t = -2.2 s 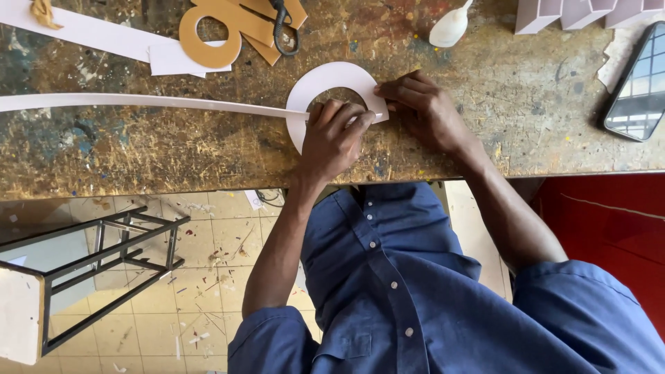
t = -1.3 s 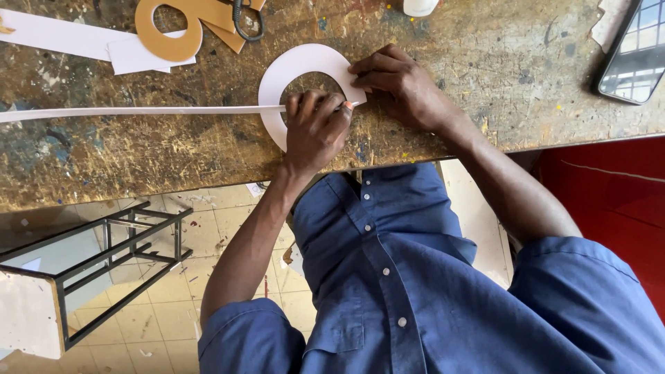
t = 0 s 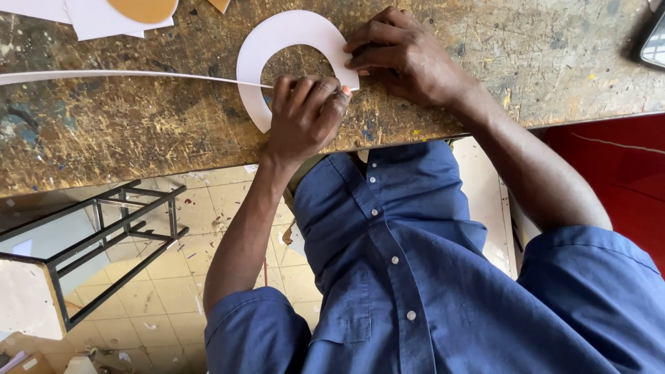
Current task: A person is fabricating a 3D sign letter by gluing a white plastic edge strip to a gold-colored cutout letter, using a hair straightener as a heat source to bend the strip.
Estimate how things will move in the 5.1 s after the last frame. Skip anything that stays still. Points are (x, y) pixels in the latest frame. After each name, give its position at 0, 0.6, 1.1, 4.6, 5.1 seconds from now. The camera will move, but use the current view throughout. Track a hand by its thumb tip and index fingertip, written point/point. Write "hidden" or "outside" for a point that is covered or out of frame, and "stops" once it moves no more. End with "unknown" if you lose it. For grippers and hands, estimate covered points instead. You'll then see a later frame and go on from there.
long white plastic edge strip: (177, 75) (181, 83) (185, 85) (201, 88) (197, 88)

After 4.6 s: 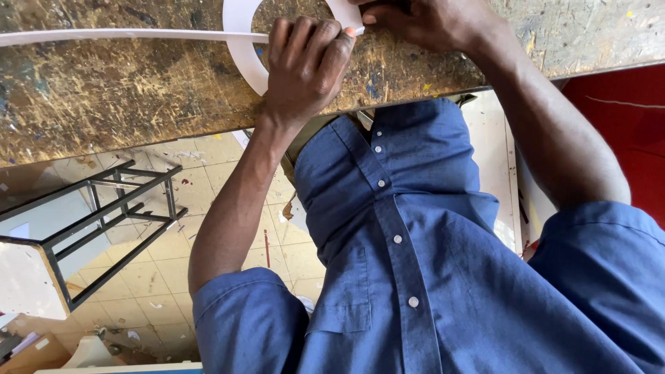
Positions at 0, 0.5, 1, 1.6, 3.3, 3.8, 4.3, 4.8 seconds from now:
long white plastic edge strip: (179, 34) (175, 37) (169, 31) (160, 19) (170, 13) (173, 7) (180, 23) (183, 21)
left hand: (351, 28)/(342, 42) (345, 37)/(336, 48) (347, 44)/(339, 50) (352, 52)/(345, 45) (350, 46)/(347, 39) (347, 29)/(342, 41) (345, 28)/(338, 40) (344, 24)/(339, 27)

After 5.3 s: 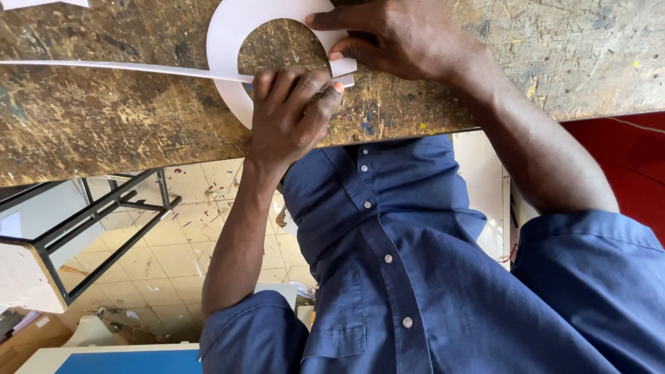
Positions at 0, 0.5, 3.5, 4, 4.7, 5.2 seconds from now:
long white plastic edge strip: (177, 71) (182, 72) (197, 78) (194, 79) (156, 81) (78, 84)
white C-shaped cutout letter: (268, 6) (230, 34) hidden hidden (230, 25) outside

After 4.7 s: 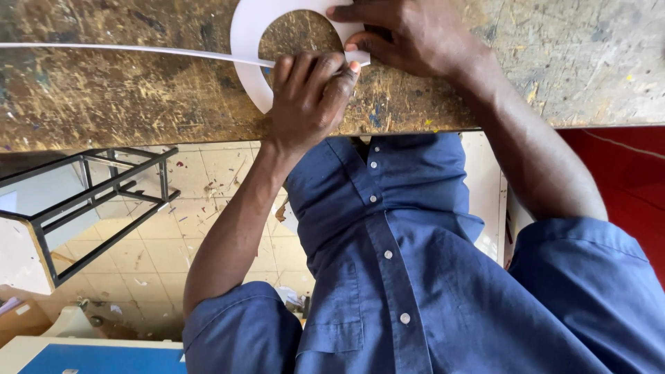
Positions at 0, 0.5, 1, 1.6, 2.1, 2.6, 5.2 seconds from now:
long white plastic edge strip: (183, 52) (110, 47) (46, 50) (5, 55) (52, 54) (62, 83) (63, 73)
white C-shaped cutout letter: (253, 16) outside stops
left hand: (356, 62)/(347, 76) (351, 62)/(346, 73) (351, 70)/(355, 58) (357, 72)/(354, 64) (353, 73)/(355, 61) (351, 71)/(347, 77) (348, 74)/(350, 67)
right hand: (350, 43)/(335, 13) outside outside outside unknown

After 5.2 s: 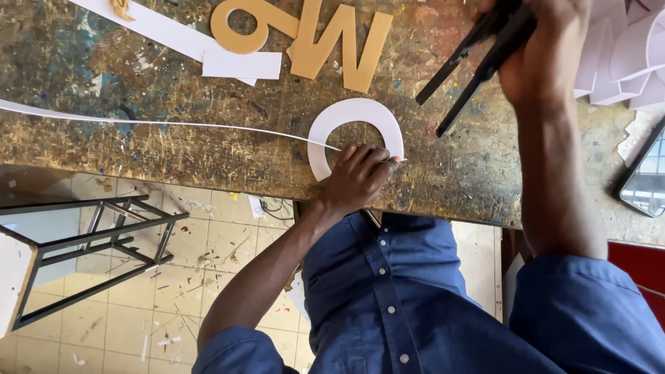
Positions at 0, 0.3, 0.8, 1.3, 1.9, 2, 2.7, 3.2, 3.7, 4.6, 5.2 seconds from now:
long white plastic edge strip: (203, 125) (216, 125) (245, 129) (246, 133) (257, 130) (261, 132) (260, 127) (258, 124) (259, 126) (245, 136) (231, 138)
black hair straightener: (499, 44) (493, 67) (494, 100) (497, 129) (474, 137) (473, 148) (426, 115) (418, 108) (413, 104) (426, 139) (419, 136)
left hand: (389, 163)/(392, 159) (388, 163)/(392, 158) (381, 165)/(393, 157) (376, 162)/(386, 159) (390, 144)/(387, 154) (391, 147)/(388, 152) (383, 156)/(383, 134) (382, 149)/(382, 127) (384, 152)/(384, 127) (385, 153)/(387, 132) (392, 149)/(385, 125)
right hand: outside/(516, 6) (471, 75)/(494, 34) (452, 136)/(465, 88) (454, 165)/(483, 92) (457, 126)/(435, 117) (470, 113)/(428, 131) (410, 148)/(425, 88) (406, 141)/(417, 90) (399, 136)/(410, 85) (395, 164)/(415, 110) (393, 172)/(393, 126)

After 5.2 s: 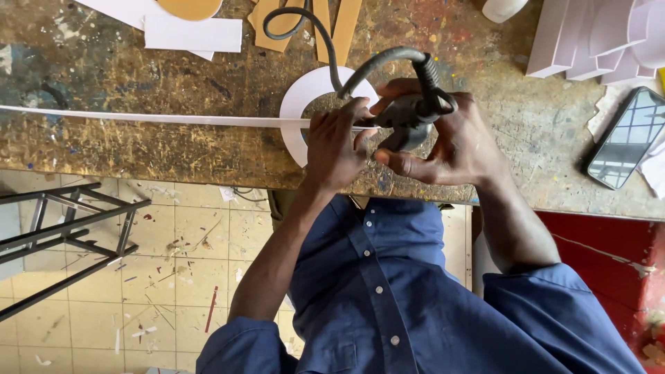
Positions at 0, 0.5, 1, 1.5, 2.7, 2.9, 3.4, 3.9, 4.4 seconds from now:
long white plastic edge strip: (189, 119) (194, 114) (183, 111) (178, 106) (181, 69) (179, 67) (172, 81) (190, 54) (225, 74)
white C-shaped cutout letter: (315, 83) (315, 83) (315, 83) (315, 83) (324, 77) (324, 75) (354, 77) (358, 82) (321, 162)
black hair straightener: (407, 116) (408, 131) (395, 145) (399, 144) (400, 151) (395, 156) (450, 95) (513, 114) (513, 114)
left hand: (372, 128)/(364, 102) (367, 128)/(361, 107) (370, 127)/(365, 108) (370, 130)/(363, 106) (367, 122)/(373, 99) (349, 119)/(368, 102) (318, 100)/(341, 100) (330, 96)/(350, 89) (351, 99)/(358, 84)
right hand: (380, 157)/(378, 105) (375, 155)/(377, 96) (384, 166)/(376, 95) (376, 159)/(374, 98) (387, 159)/(378, 106) (385, 159)/(378, 108) (434, 74)/(423, 40) (450, 73)/(431, 68) (409, 113)/(402, 101)

